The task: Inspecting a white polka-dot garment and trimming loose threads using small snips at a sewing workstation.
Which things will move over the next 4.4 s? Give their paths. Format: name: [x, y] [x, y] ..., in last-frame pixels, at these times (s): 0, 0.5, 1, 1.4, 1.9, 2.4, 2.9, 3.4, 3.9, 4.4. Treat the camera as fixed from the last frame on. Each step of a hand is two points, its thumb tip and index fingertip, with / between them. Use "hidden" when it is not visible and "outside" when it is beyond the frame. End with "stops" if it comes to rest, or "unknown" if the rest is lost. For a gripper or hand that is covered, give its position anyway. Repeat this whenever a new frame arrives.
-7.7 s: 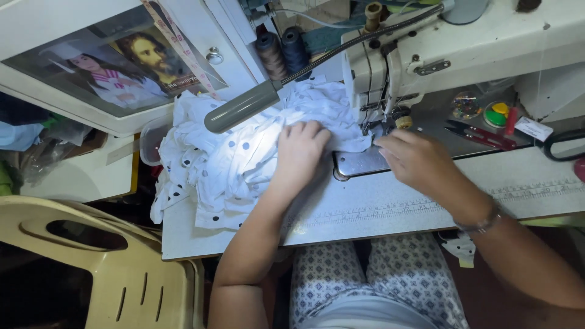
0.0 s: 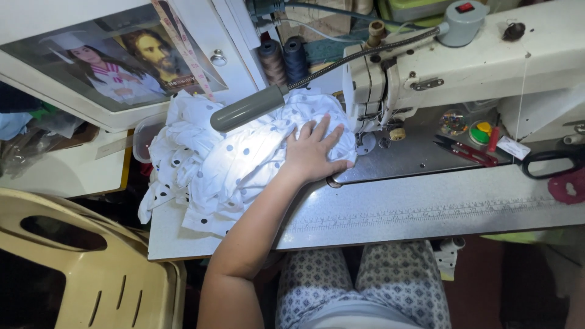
white polka-dot garment: [242, 160] [243, 164] [242, 166] [242, 168] [242, 167] [242, 167] [240, 166] [241, 165] [240, 165] [231, 165]
red thread snips: [466, 152] [466, 152] [466, 152] [451, 148] [364, 187] [358, 182] [346, 177] [342, 178] [406, 156] [435, 167]
left hand: [352, 163]/[341, 129] [350, 173]/[338, 137] [342, 201]/[351, 148] [343, 206]/[361, 158] [337, 209]/[352, 142] [335, 209]/[349, 141] [330, 204]/[336, 159] [330, 202]/[334, 160] [337, 203]/[328, 166] [323, 162]/[314, 159]

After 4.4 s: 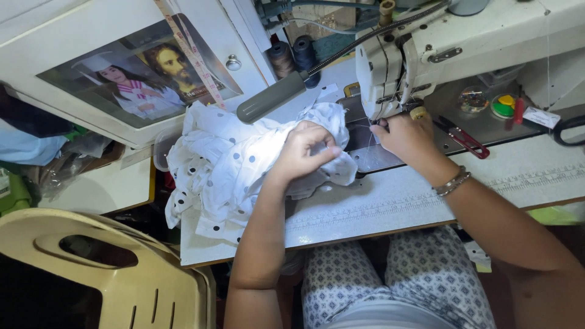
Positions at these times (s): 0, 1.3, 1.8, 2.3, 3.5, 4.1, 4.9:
left hand: [340, 152]/[331, 150] [308, 165]/[323, 118] [300, 164]/[319, 122] [283, 159]/[284, 122] [276, 127]/[274, 120] [274, 127]/[272, 119] [281, 144]/[278, 130]
right hand: [375, 128]/[384, 129] [404, 125]/[421, 143] [379, 150]/[366, 146] [320, 128]/[318, 135] [315, 159]/[319, 155] [315, 154]/[316, 154] [323, 133]/[320, 131]

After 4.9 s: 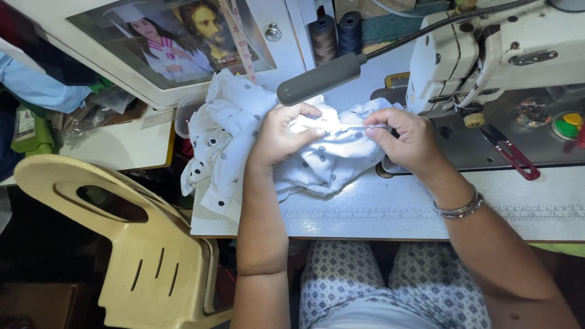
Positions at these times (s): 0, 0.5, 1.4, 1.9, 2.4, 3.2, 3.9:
white polka-dot garment: [288, 157] [288, 156] [270, 141] [270, 141] [273, 142] [262, 137] [286, 159]
left hand: [319, 130]/[319, 114] [308, 109]/[311, 109] [325, 115]/[328, 115] [332, 123]/[336, 109] [327, 119]/[333, 114] [313, 130]/[325, 97] [309, 130]/[310, 107]
right hand: [366, 125]/[363, 121] [367, 133]/[361, 139] [371, 125]/[367, 132] [371, 123]/[367, 123] [396, 160]/[387, 153] [399, 184]/[396, 155] [386, 122]/[382, 119]

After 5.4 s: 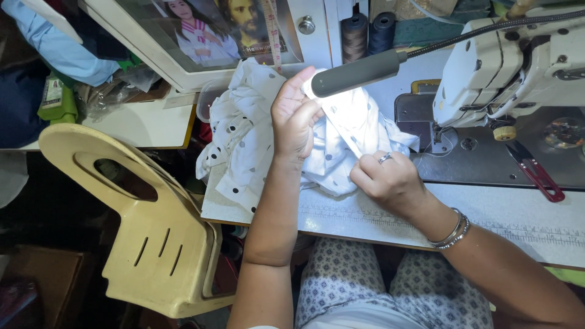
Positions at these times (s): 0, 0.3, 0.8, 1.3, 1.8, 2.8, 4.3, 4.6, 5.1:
white polka-dot garment: [306, 142] [311, 149] [292, 133] [290, 134] [284, 131] [293, 130] stops
red thread snips: [536, 173] [536, 173] [526, 160] [516, 175] [389, 143] [384, 134] hidden [491, 192] [491, 192]
left hand: [321, 105]/[310, 70] [337, 114]/[319, 61] [333, 112]/[349, 99] [336, 118]/[343, 82] [336, 121]/[339, 76] [350, 143]/[365, 90] [354, 117]/[341, 66] [356, 118]/[348, 68] [343, 106]/[336, 65]
right hand: [355, 164]/[362, 169] [361, 161]/[364, 160] [521, 179]/[528, 174] [537, 196]/[521, 163] [389, 148]/[383, 132] [378, 136]/[378, 139] [439, 186]/[448, 168] [360, 166]/[365, 148] [377, 166]/[365, 160]

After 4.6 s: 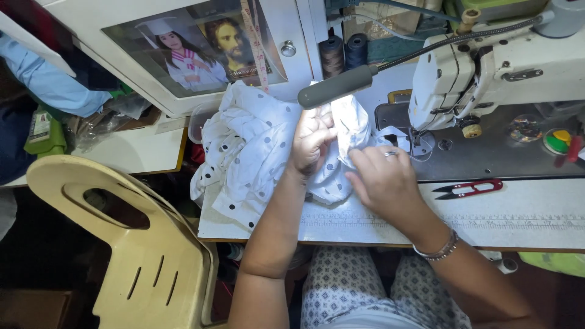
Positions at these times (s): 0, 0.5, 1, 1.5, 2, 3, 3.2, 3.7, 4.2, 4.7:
white polka-dot garment: [285, 146] [282, 147] [275, 146] [273, 151] [280, 148] stops
left hand: [340, 131]/[329, 86] [327, 120]/[317, 84] [311, 117]/[297, 79] [302, 119]/[291, 79] [329, 134]/[311, 81] [343, 135]/[346, 112] [342, 134]/[347, 112] [349, 145]/[348, 115] stops
right hand: [349, 175]/[352, 158] [364, 173]/[353, 169] [347, 176]/[341, 178] [340, 190]/[338, 189] [331, 202]/[327, 190] [366, 132]/[363, 116] [364, 132]/[363, 117] [363, 134]/[362, 119] stops

